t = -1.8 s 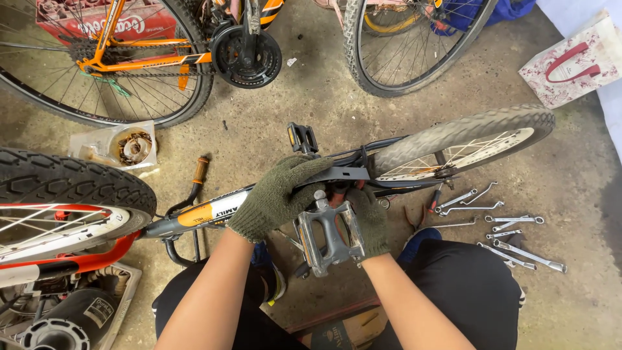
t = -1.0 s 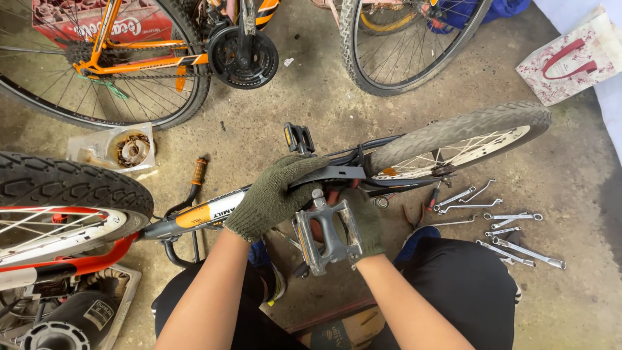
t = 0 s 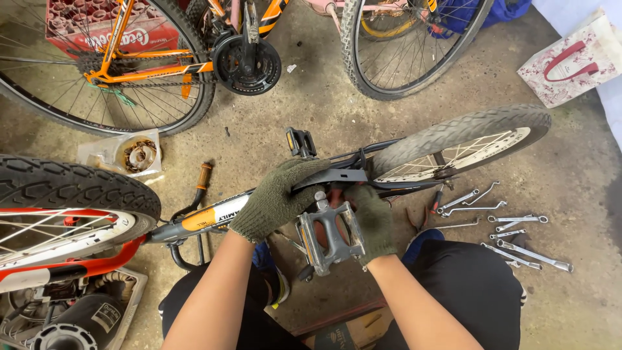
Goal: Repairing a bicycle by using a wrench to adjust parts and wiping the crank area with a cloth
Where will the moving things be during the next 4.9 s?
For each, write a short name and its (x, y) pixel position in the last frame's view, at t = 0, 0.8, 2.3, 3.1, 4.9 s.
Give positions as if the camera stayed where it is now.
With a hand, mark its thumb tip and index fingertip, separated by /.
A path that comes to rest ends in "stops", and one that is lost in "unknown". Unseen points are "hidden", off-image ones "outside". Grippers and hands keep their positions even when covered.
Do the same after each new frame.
red cloth: (335, 198) (337, 199) (304, 234) (300, 245) (312, 230)
small grey bicycle with red fork: (317, 187) (318, 187) (304, 191) (299, 193) (304, 190)
left hand: (323, 194)/(326, 163) (323, 192)/(328, 161) (317, 193)/(317, 162) (304, 199)/(311, 168) (308, 194)/(314, 164)
right hand: (345, 203)/(342, 191) (343, 207)/(345, 194) (309, 227)/(295, 220) (308, 237)/(294, 232) (327, 214)/(324, 204)

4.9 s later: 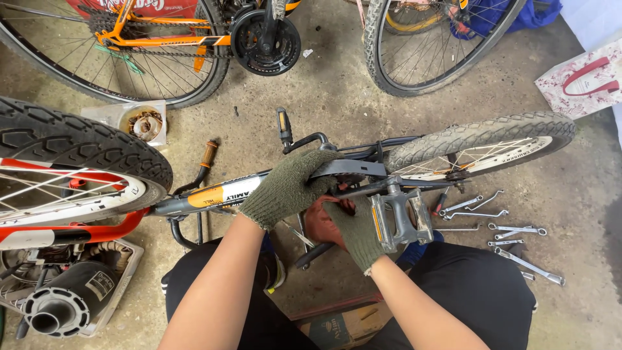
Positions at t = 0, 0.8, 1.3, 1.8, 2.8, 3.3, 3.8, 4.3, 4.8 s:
red cloth: (324, 220) (340, 218) (335, 233) (330, 244) (307, 273) (342, 260) (404, 247) (346, 279) (357, 200)
left hand: (330, 183)/(340, 153) (330, 179)/(335, 151) (326, 184)/(335, 154) (327, 184)/(336, 153) (333, 180)/(338, 158) (338, 176)/(338, 155) (342, 175)/(339, 151) (334, 169)/(323, 118) (320, 184)/(322, 147)
right hand: (340, 205)/(338, 195) (377, 190)/(357, 179) (384, 187)/(360, 177) (336, 219)/(329, 202) (298, 247)/(303, 245) (375, 248)/(370, 230) (390, 225)/(419, 194) (324, 258)/(340, 248) (365, 185)/(384, 173)

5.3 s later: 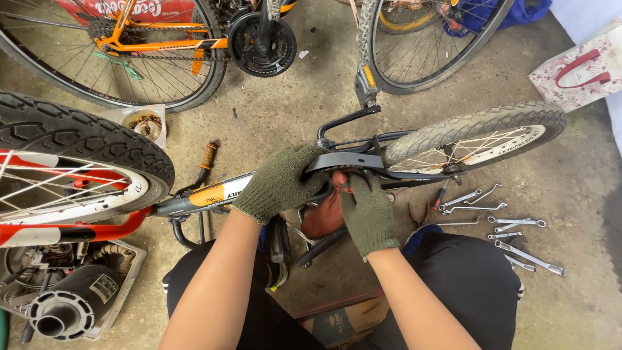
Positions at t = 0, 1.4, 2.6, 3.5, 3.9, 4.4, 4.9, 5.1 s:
red cloth: (328, 209) (334, 206) (322, 201) (328, 201) (328, 209) (326, 255) (330, 206) (343, 210)
right hand: (337, 191)/(352, 169) (341, 185)/(347, 163) (326, 207)/(327, 193) (327, 212)/(326, 193) (333, 199)/(328, 187) (329, 215)/(322, 207) (350, 208)/(344, 188) (360, 206)/(356, 191)

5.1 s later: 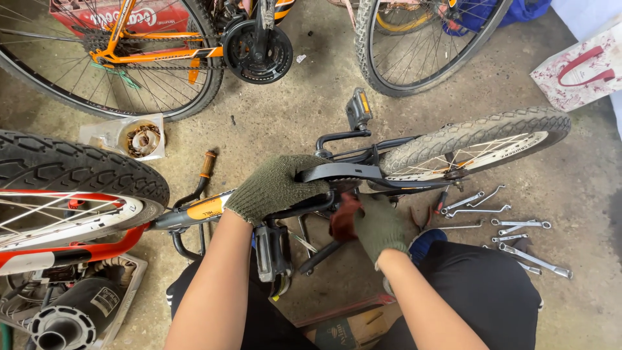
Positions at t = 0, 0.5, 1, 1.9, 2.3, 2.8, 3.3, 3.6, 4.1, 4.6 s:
red cloth: (344, 217) (326, 219) (328, 242) (337, 223) (332, 203) (330, 206) (356, 210) (367, 243) (294, 299) (284, 251)
small grey bicycle with red fork: (323, 182) (324, 181) (321, 181) (320, 183) (320, 185) (317, 185) (315, 186) (309, 189) (302, 194) (306, 194)
left hand: (327, 189)/(327, 161) (327, 188)/(328, 161) (324, 190)/(327, 163) (324, 187)/(328, 160) (316, 167)/(326, 154) (325, 178)/(334, 157) (297, 191)/(305, 171) (277, 198)/(283, 180) (312, 285)/(315, 264) (298, 248)/(291, 231)
right hand: (361, 212)/(357, 198) (341, 220)/(333, 200) (328, 217)/(329, 200) (356, 211)/(359, 190) (351, 189)/(347, 170) (342, 199)/(348, 172) (369, 183)/(370, 182) (380, 220)/(373, 215) (316, 334)/(304, 310) (345, 253)/(324, 238)

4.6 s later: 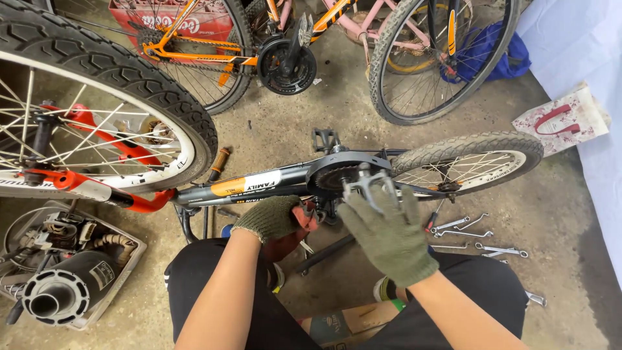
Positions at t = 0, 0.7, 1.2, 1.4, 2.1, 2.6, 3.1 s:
red cloth: (294, 227) (271, 230) (253, 208) (252, 208) (237, 206) (259, 213) (261, 212)
left hand: (308, 225)/(301, 212) (284, 217)/(279, 198) (266, 198)/(263, 198) (261, 198)/(264, 196) (238, 194)/(237, 195) (262, 197)/(257, 190) (263, 200)/(259, 193)
right hand: (356, 218)/(342, 202) (323, 250)/(323, 226) (299, 237)/(281, 224) (319, 216)/(293, 213) (322, 290)/(314, 279) (350, 224)/(362, 196) (407, 199)/(431, 177)

